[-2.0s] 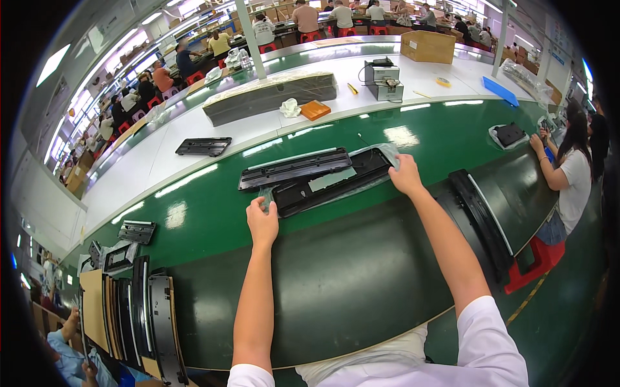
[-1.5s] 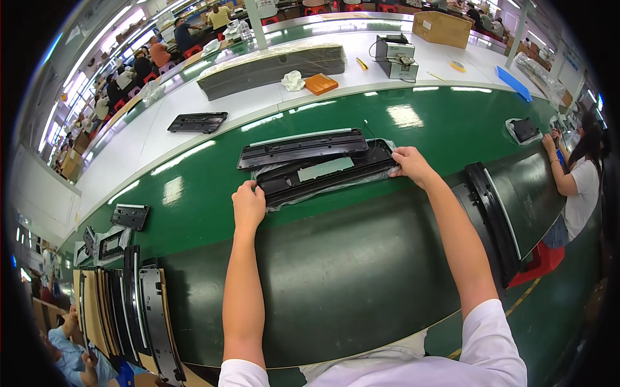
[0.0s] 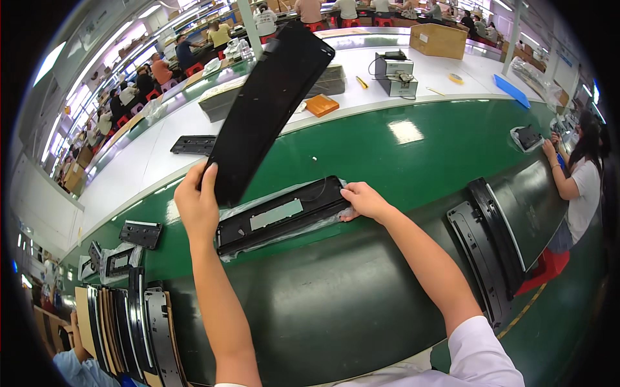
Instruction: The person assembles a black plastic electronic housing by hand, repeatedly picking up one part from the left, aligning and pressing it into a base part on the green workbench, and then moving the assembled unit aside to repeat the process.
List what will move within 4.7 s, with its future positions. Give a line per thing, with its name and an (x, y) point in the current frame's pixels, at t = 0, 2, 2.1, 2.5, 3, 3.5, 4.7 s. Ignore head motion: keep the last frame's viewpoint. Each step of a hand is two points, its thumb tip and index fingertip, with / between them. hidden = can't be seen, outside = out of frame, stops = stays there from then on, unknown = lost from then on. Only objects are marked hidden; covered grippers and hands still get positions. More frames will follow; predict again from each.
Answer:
black plastic cover panel: (266, 111) (194, 150) (194, 151) (208, 151) (202, 156) (195, 161) (170, 162)
black housing base with cable and plastic wrap: (279, 215) (293, 212) (292, 212) (299, 210) (303, 209) (301, 213) (293, 213)
left hand: (214, 168)/(213, 161) (208, 191)/(176, 159) (209, 191)/(177, 159) (211, 191)/(181, 160) (217, 189)/(182, 158) (216, 196)/(182, 167) (219, 202)/(181, 171)
right hand: (341, 190)/(339, 196) (355, 186)/(353, 174) (355, 186)/(352, 177) (350, 183)/(351, 186) (362, 175)/(365, 166) (350, 176)/(356, 175) (354, 184)/(351, 185)

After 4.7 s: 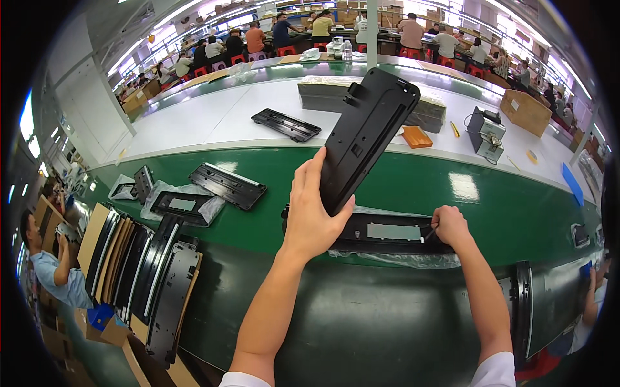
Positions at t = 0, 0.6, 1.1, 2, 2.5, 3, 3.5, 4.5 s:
black plastic cover panel: (363, 140) (405, 169) (437, 204) (424, 224) (415, 231) (411, 231) (409, 234) (407, 223)
black housing base with cable and plastic wrap: (392, 234) (414, 242) (414, 242) (414, 242) (414, 242) (414, 242) (417, 252) (406, 237)
left hand: (348, 198)/(323, 149) (361, 202)/(362, 155) (382, 210)/(413, 176) (382, 240)/(403, 204) (382, 248)/(400, 213) (393, 251)/(405, 214) (392, 253)/(403, 215) (353, 220)/(347, 211)
right hand: (439, 227)/(436, 227) (443, 188)/(440, 185) (448, 197)/(454, 181) (444, 224)/(447, 215) (459, 216)/(456, 211) (458, 221)/(455, 223) (451, 221)/(452, 220) (456, 218)/(461, 223)

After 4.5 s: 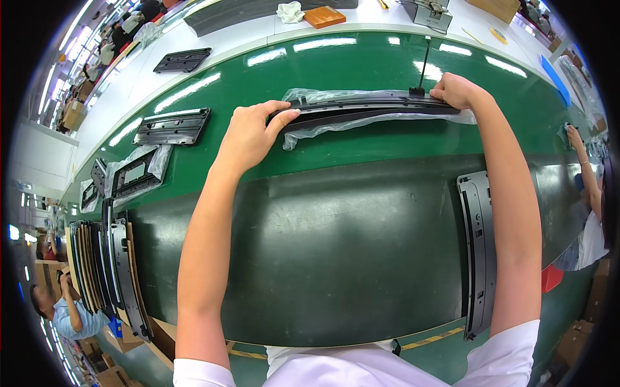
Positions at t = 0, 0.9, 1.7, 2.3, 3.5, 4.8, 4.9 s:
black plastic cover panel: (368, 103) (355, 121) (330, 129) stops
black housing base with cable and plastic wrap: (368, 117) (359, 143) (346, 148) stops
black plastic cover panel: (172, 127) (172, 127) (172, 127) (123, 109) (72, 175) (64, 185) (66, 180)
black housing base with cable and plastic wrap: (136, 172) (136, 172) (136, 172) (136, 172) (157, 169) (228, 141) (222, 144)
left hand: (294, 112)/(286, 106) (305, 156)/(292, 123) (202, 153)/(201, 138) (150, 152)/(130, 133) (114, 166)/(75, 160) (81, 180)/(72, 175) (83, 178)/(74, 172)
right hand: (432, 94)/(440, 101) (395, 100)/(400, 91) (261, 123)/(231, 98) (196, 75)/(200, 77) (216, 139)/(206, 133) (302, 111)/(310, 98) (288, 119)/(289, 105)

